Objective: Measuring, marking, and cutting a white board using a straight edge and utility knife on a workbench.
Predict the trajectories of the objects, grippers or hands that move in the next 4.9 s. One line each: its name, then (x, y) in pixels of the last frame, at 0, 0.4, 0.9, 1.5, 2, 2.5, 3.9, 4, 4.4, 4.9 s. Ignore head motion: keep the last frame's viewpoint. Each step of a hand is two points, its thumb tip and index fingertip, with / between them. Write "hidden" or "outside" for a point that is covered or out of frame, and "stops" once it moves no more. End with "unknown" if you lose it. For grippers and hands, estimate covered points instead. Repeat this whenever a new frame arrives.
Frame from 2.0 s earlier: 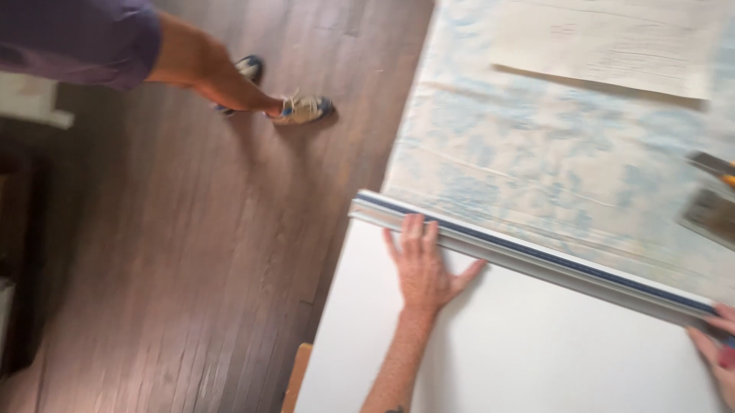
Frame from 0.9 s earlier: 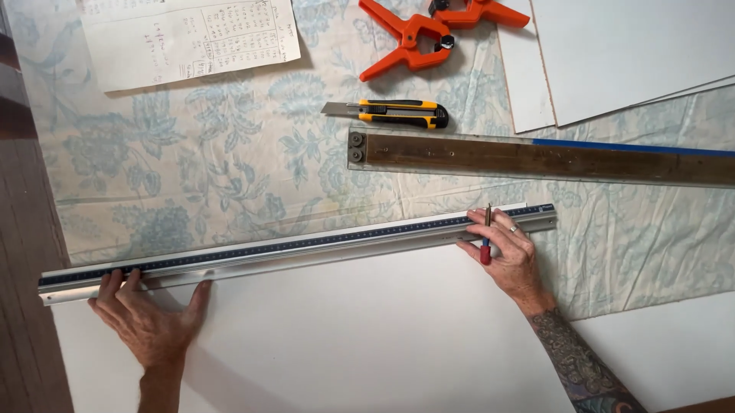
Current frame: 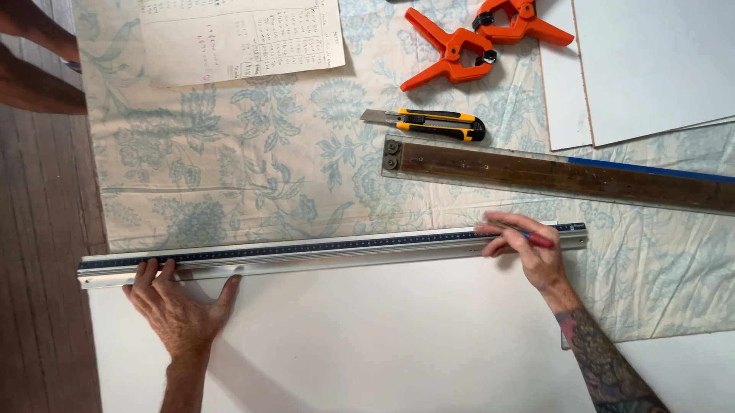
aluminium straight edge with dark blue scale: (335, 254) (334, 253) (333, 252) (334, 253) (333, 252) (339, 252) (378, 247) stops
red and blue pen: (523, 235) (508, 233) (510, 228) (507, 228) (507, 227) (509, 224) (267, 44) (265, 42) (267, 51) (267, 54)
right hand: (504, 229)/(487, 216) (481, 233)/(479, 229) (484, 232)/(482, 229) (483, 232)/(481, 229) (484, 232)/(480, 229) (485, 229)/(480, 226) (263, 58)/(281, 77) (259, 54)/(280, 72) (264, 65)/(285, 66) (271, 68)/(286, 67)

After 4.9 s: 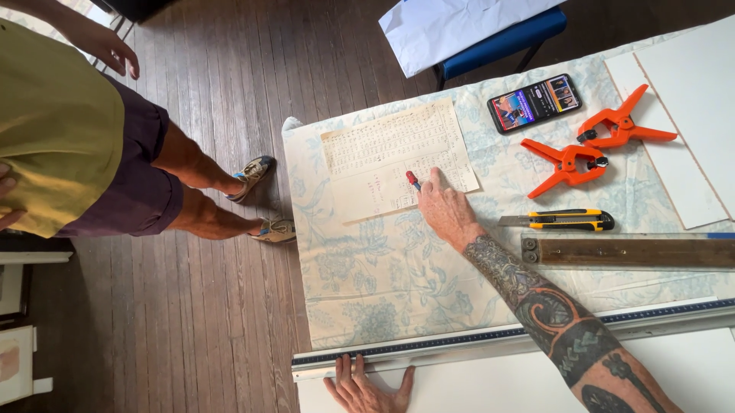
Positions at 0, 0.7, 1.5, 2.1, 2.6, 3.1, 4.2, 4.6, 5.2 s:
aluminium straight edge with dark blue scale: (532, 336) (530, 336) (530, 337) (530, 335) (529, 336) (533, 339) (531, 339) (531, 338) (491, 344)
red and blue pen: (417, 186) (420, 186) (422, 187) (395, 201) (402, 190) (403, 160) (414, 143) (410, 138) (512, 405)
right hand: (420, 196)/(431, 192) (421, 199)/(435, 190) (422, 196)/(435, 196) (397, 210)/(412, 212) (402, 202)/(415, 197) (402, 169)/(412, 178) (412, 150)/(424, 157) (410, 146)/(422, 155) (485, 399)/(482, 392)

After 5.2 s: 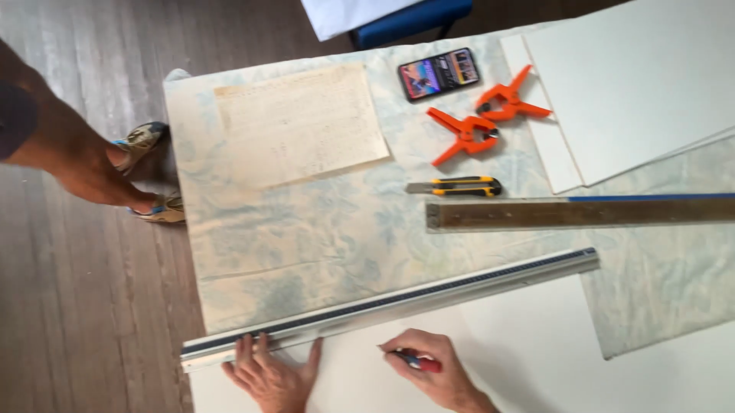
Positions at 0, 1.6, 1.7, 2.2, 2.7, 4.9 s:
aluminium straight edge with dark blue scale: (396, 306) (419, 285) (417, 289) (420, 297) (425, 377) (435, 393)
red and blue pen: (411, 359) (550, 260) (552, 266) (538, 271) (560, 342) hidden
left hand: (319, 338)/(261, 337) (222, 339)/(189, 340) (218, 341)/(194, 340) (208, 346)/(190, 347) outside outside
right hand: (388, 358)/(384, 352) (533, 263)/(536, 257) (532, 269)/(535, 262) (533, 285)/(534, 273) (552, 352)/(555, 342) unknown

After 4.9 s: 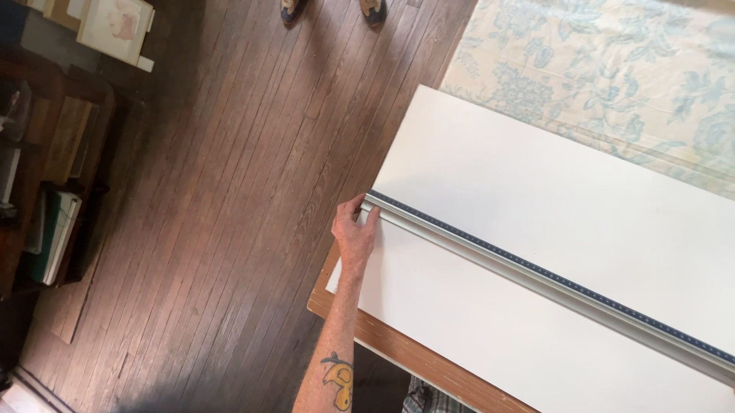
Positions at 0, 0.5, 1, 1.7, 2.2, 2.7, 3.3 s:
aluminium straight edge with dark blue scale: (568, 296) (568, 300) (549, 293) (566, 295) (569, 295) (553, 292) (553, 292)
left hand: (378, 209)/(365, 195) (486, 276)/(495, 264) (551, 309)/(570, 297) (568, 308)/(585, 298) (566, 308)/(585, 298) (551, 307)/(571, 296) (550, 307)/(571, 297)

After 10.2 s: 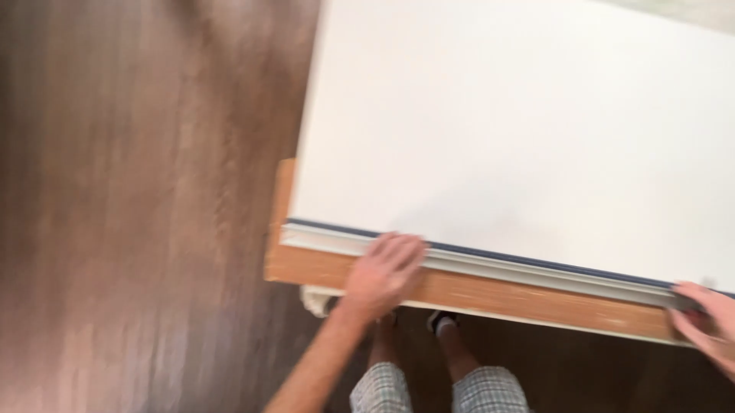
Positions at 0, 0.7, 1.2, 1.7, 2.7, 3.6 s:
aluminium straight edge with dark blue scale: (523, 273) (504, 265) (488, 267) (494, 267) stops
red and blue pen: hidden (694, 301) outside (703, 282) (698, 289) (697, 289)
left hand: (422, 267)/(424, 254) (375, 272)/(391, 240) (401, 264)/(406, 249) stops
right hand: (671, 316)/(674, 290) (671, 307)/(680, 287) (697, 318)/(722, 298) (695, 279)/(672, 277) (674, 287)/(674, 287) (674, 287)/(673, 287)

